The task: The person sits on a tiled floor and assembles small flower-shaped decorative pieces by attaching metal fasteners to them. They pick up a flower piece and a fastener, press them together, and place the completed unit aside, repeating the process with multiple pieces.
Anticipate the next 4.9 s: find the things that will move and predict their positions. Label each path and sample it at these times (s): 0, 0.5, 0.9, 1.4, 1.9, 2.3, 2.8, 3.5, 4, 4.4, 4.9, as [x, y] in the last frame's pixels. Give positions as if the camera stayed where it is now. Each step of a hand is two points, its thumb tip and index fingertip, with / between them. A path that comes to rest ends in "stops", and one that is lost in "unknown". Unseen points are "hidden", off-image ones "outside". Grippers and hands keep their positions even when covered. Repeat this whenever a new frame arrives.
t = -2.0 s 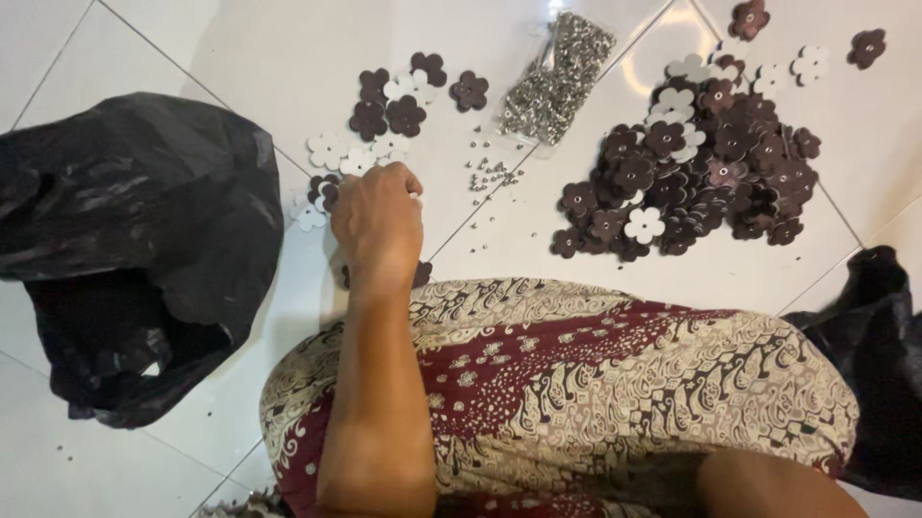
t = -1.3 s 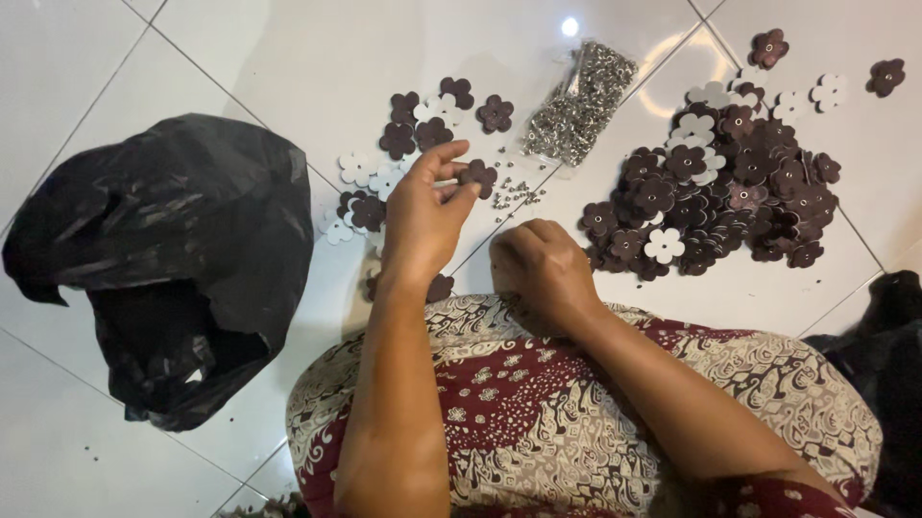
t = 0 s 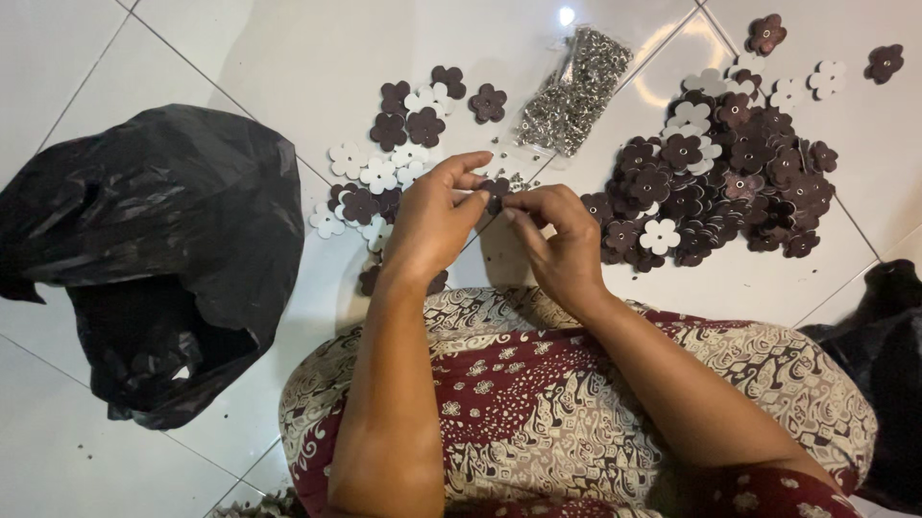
brown flower piece: [494, 191] [506, 198] [509, 203] [500, 201] [495, 212] [624, 172] hidden hidden hidden hidden hidden
brown flower piece: hidden hidden hidden hidden hidden hidden hidden [431, 217] [469, 202] [487, 204] [492, 203]
left hand: [485, 194]/[485, 155] [495, 200]/[501, 160] [500, 211]/[516, 174] [498, 206]/[503, 156] [483, 227]/[500, 182] [421, 199]/[410, 173] [386, 213]/[386, 188] [418, 212]/[417, 210] [462, 201]/[463, 187] [477, 202]/[486, 183] [484, 204]/[493, 187]
right hand: [510, 213]/[509, 204] [511, 214]/[513, 205] [515, 212]/[526, 196] [521, 212]/[519, 191] [505, 224]/[506, 203] [635, 187]/[632, 149] [734, 202]/[739, 159] [529, 209]/[526, 195] [508, 212]/[509, 202] [502, 212]/[502, 201] [501, 215]/[503, 204]

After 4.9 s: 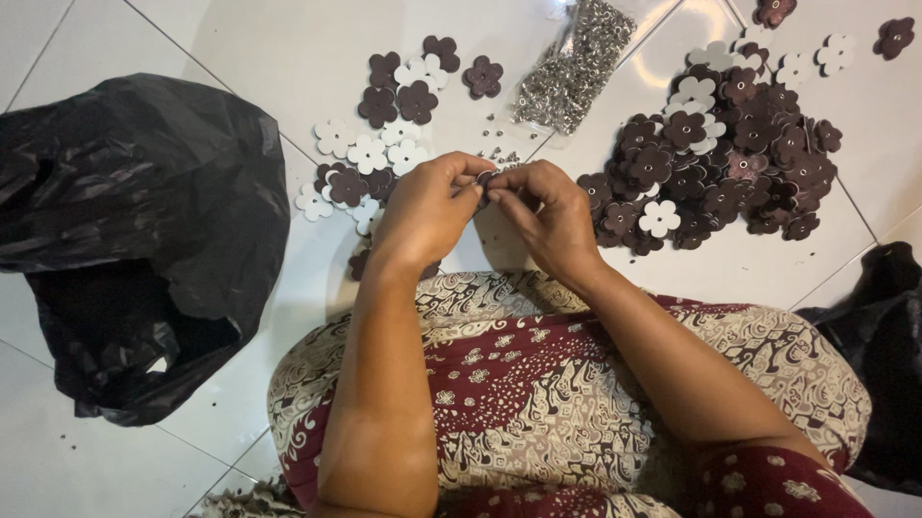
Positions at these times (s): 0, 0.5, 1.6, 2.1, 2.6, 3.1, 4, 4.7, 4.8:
brown flower piece: [486, 186] [488, 183] [480, 204] [641, 166] hidden hidden hidden hidden hidden
brown and white flower piece: [406, 155] [406, 155] [406, 155] [406, 155] [406, 155] [430, 163] [472, 176] [488, 170] [491, 174]
left hand: [477, 187]/[487, 169] [487, 189]/[491, 165] [479, 207]/[483, 172] [421, 221]/[405, 192] [385, 170]/[369, 149] [445, 171]/[414, 129] [456, 159]/[478, 161] [479, 174]/[470, 129] [481, 173]/[478, 125]
right hand: [494, 198]/[497, 187] [502, 193]/[507, 174] [485, 215]/[489, 188] [627, 178]/[626, 160] [513, 202]/[505, 181] [531, 185]/[520, 163] [513, 187]/[518, 182] [510, 185]/[507, 171] [507, 190]/[505, 173]

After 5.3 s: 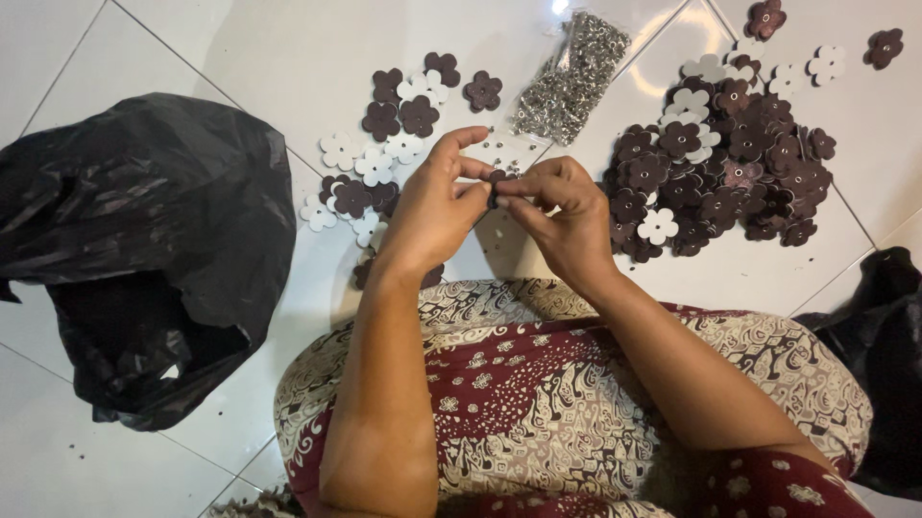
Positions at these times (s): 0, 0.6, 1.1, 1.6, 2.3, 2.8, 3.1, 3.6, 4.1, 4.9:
brown and white flower piece: [498, 186] [505, 184] [499, 183] [494, 199] [591, 166] hidden hidden hidden hidden hidden
brown and white flower piece: [375, 165] [375, 165] [375, 165] [375, 165] hidden hidden hidden [431, 161] [493, 182] [502, 178]
left hand: [481, 187]/[481, 132] [488, 186]/[489, 125] [483, 184]/[472, 122] [492, 214]/[492, 156] [430, 168]/[416, 126] [423, 201]/[406, 170] [419, 199]/[394, 159] [427, 161]/[428, 157] [487, 163]/[493, 164] [495, 185]/[503, 169]
right hand: [506, 204]/[504, 187] [510, 197]/[521, 179] [518, 194]/[515, 174] [504, 208]/[503, 195] [604, 181]/[597, 161] [551, 196]/[535, 170] [538, 190]/[533, 177] [530, 189]/[537, 188] [512, 195]/[511, 184] [515, 197]/[513, 186]

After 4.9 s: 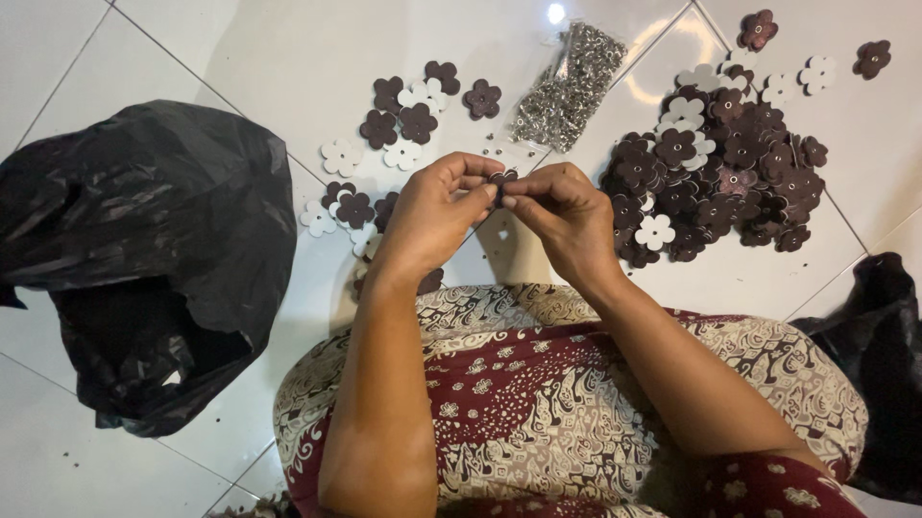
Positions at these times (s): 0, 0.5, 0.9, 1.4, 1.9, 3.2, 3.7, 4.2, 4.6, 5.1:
brown and white flower piece: [501, 184] [509, 186] [510, 188] [509, 187] [515, 191] [512, 207] [631, 170] hidden hidden hidden
left hand: [493, 191]/[501, 175] [495, 194]/[508, 179] [500, 199]/[511, 185] [496, 193]/[503, 175] [503, 197]/[509, 171] [504, 216]/[510, 174] [408, 185]/[380, 150] [371, 198]/[335, 175] [371, 179]/[347, 159] [404, 166]/[390, 147]
right hand: [513, 203]/[511, 192] [514, 201]/[526, 185] [514, 202]/[527, 185] [514, 203]/[527, 185] [518, 201]/[529, 188] [519, 215]/[521, 190] [633, 190]/[627, 163] [482, 255]/[466, 236] [372, 297]/[338, 270] [548, 161]/[544, 143]

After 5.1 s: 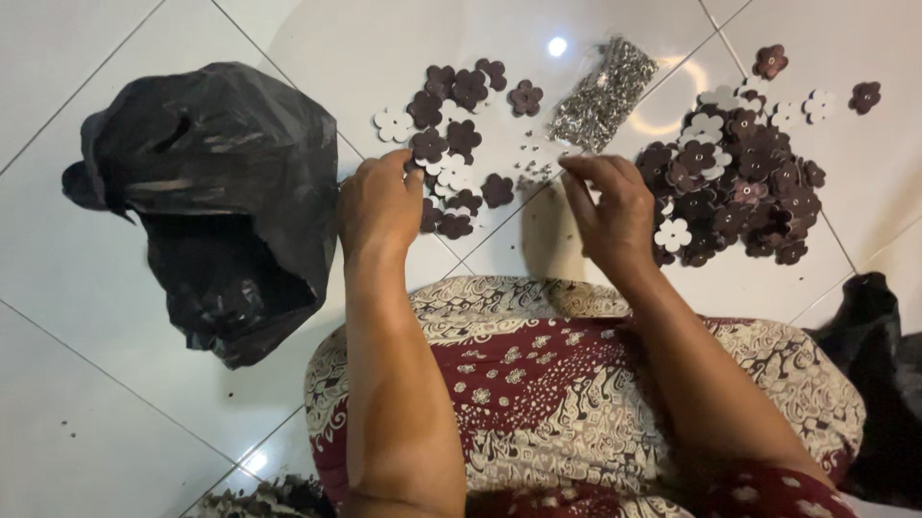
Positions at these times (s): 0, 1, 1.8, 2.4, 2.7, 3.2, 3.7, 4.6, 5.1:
black plastic bag: [219, 201] [222, 200] [125, 205] [102, 344] stops
left hand: [419, 167]/[406, 149] [403, 181]/[385, 122] [274, 147]/[207, 81] [370, 247]/[309, 200] [376, 253]/[339, 209] [388, 264]/[352, 220] [390, 257]/[352, 213] [286, 207]/[282, 191] [465, 129]/[463, 83]
right hand: [558, 174]/[555, 157] [492, 239]/[500, 220] [486, 224]/[503, 161] [494, 200]/[513, 148] [498, 191]/[503, 158] [515, 196]/[514, 170] [583, 164]/[572, 147] [501, 156]/[507, 145] [510, 201]/[510, 192]

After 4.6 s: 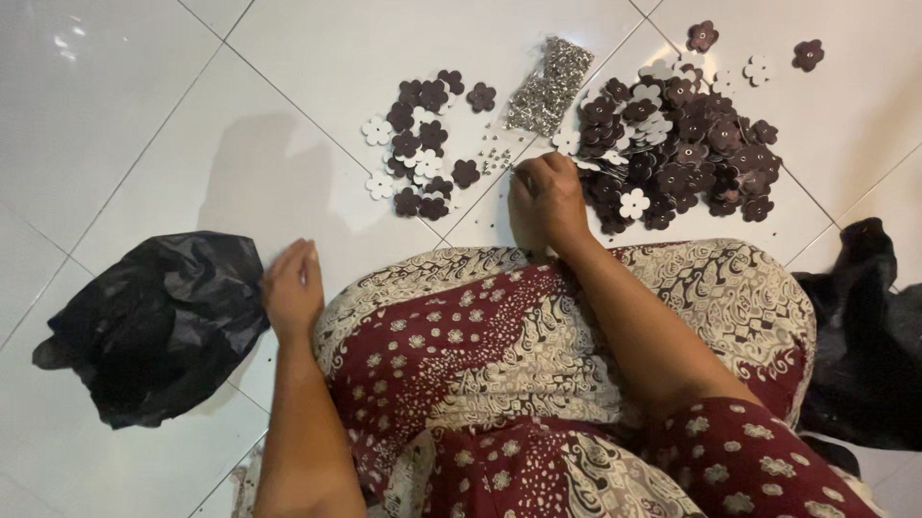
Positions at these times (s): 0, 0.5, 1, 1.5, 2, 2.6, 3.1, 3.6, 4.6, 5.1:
brown flower piece: [465, 173] [468, 169] [497, 161] [516, 156] [526, 173] [532, 167] [532, 175] [528, 179] hidden hidden
brown and white flower piece: hidden hidden hidden hidden hidden hidden hidden hidden [415, 174] [445, 185]
left hand: [318, 220]/[316, 207] [463, 138]/[458, 99] [496, 147]/[492, 132] [513, 169]/[516, 141] [517, 192]/[518, 167] [527, 196]/[531, 171] [524, 204]/[532, 186] [526, 199]/[530, 176] [422, 183]/[414, 167] [456, 190]/[441, 183]
right hand: [497, 158]/[501, 147] [510, 197]/[509, 189] [514, 198]/[509, 194] [550, 175]/[546, 170] [546, 198]/[547, 193] [546, 196]/[546, 193] [545, 201]/[551, 192] [545, 207]/[546, 193] [536, 232]/[537, 220] [522, 233]/[530, 224]

